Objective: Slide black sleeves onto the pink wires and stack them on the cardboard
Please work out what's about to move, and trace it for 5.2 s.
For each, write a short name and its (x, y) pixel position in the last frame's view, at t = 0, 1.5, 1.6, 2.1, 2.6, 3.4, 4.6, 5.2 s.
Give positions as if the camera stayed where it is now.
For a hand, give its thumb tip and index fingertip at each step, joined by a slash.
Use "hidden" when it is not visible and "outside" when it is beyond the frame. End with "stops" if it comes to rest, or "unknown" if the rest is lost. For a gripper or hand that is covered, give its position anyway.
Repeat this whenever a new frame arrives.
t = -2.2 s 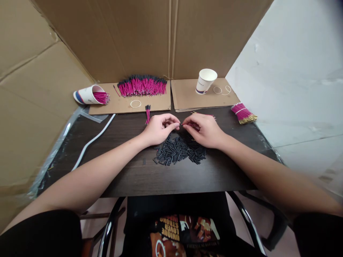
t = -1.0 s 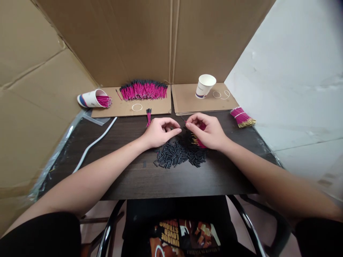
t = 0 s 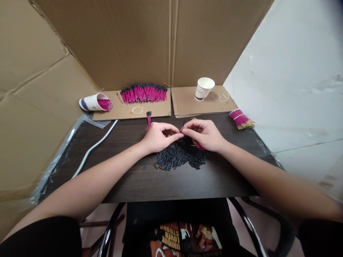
left hand: (184, 135)/(181, 135) (152, 121)/(148, 124) (155, 122)/(151, 125) (173, 138)/(169, 137) (174, 136)/(172, 138) (172, 137)/(170, 138) (176, 130)/(177, 128) (177, 130)/(178, 129)
right hand: (180, 134)/(182, 133) (197, 127)/(197, 129) (199, 129)/(199, 130) (196, 129)/(196, 132) (195, 130)/(197, 133) (188, 127)/(188, 130) stops

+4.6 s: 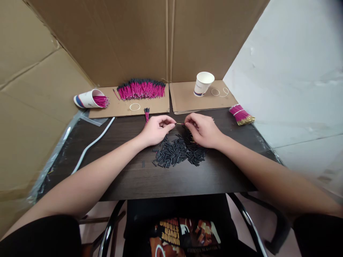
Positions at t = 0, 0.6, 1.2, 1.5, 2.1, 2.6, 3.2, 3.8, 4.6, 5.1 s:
pink wire: (182, 124) (183, 125) (183, 126) (182, 126) (182, 126) (182, 126) (184, 123) (181, 131) (149, 122) hidden
black sleeve: (175, 124) (176, 124) (177, 125) (178, 126) (178, 126) (179, 125) (180, 122) (183, 120) (147, 109) hidden
left hand: (175, 127)/(175, 125) (176, 127)/(176, 126) (177, 128)/(177, 127) (177, 128)/(178, 127) (178, 128)/(179, 127) (178, 128)/(179, 127) (179, 130)/(178, 123) (183, 130)/(181, 129) (146, 115)/(144, 119) (148, 116)/(145, 121)
right hand: (187, 124)/(187, 126) (187, 125)/(187, 127) (187, 125)/(186, 127) (186, 126)/(186, 128) (186, 126)/(186, 128) (185, 127)/(186, 128) (186, 123)/(186, 124) (180, 127)/(182, 127) (181, 130)/(180, 125) (183, 129)/(182, 125)

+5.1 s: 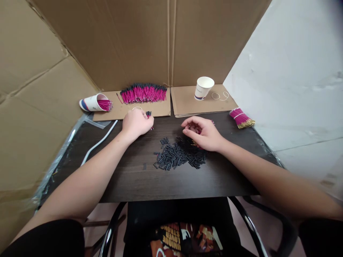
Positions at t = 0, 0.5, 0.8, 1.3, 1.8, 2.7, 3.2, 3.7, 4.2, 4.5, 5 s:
left hand: (150, 119)/(147, 124) (163, 136)/(162, 135) (164, 141)/(170, 140) (171, 144)/(171, 145) (177, 139)/(176, 140) (180, 131)/(179, 128) (180, 132)/(179, 129) stops
right hand: (184, 131)/(183, 128) (195, 131)/(195, 131) (198, 135)/(198, 134) (199, 137)/(200, 136) (197, 134)/(198, 135) (188, 129)/(187, 131) (188, 129)/(187, 131) (189, 131)/(188, 132) stops

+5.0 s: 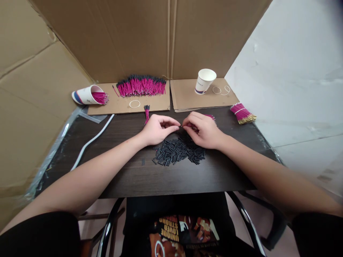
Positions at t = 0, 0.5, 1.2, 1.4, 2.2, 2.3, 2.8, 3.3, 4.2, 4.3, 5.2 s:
pink wire: (183, 126) (183, 126) (182, 126) (182, 126) (185, 123) (186, 121) (184, 125) (158, 111) hidden hidden hidden
black sleeve: (180, 126) (179, 126) (180, 126) (180, 126) (184, 115) (187, 112) (188, 117) (158, 102) hidden hidden hidden
left hand: (180, 129)/(180, 126) (180, 128)/(180, 125) (181, 129)/(181, 126) (180, 128)/(180, 125) (178, 128)/(162, 130) (179, 128)/(159, 129) (184, 132)/(180, 131) (161, 116)/(158, 120) (148, 116)/(142, 119) stops
right hand: (187, 127)/(186, 129) (186, 126)/(186, 128) (186, 127)/(185, 129) (186, 126)/(185, 129) (184, 122)/(186, 122) (183, 123)/(187, 122) (180, 130)/(185, 129) (181, 129)/(183, 125) (183, 130)/(184, 128) stops

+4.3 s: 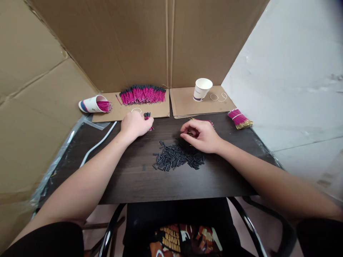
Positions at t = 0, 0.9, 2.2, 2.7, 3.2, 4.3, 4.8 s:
small bunch of sleeved pink wires: (148, 120) (147, 120) (127, 93) (121, 96) (124, 96) hidden hidden
left hand: (150, 121)/(144, 125) (149, 123)/(144, 126) (129, 97)/(126, 99) (123, 97)/(114, 95) (127, 99)/(121, 98) (177, 139)/(179, 136) (177, 138)/(176, 140)
right hand: (183, 136)/(184, 134) (183, 136)/(184, 136) (182, 137)/(182, 137) (182, 138)/(182, 138) (184, 136)/(184, 136) (192, 125)/(192, 127) (188, 124)/(188, 126)

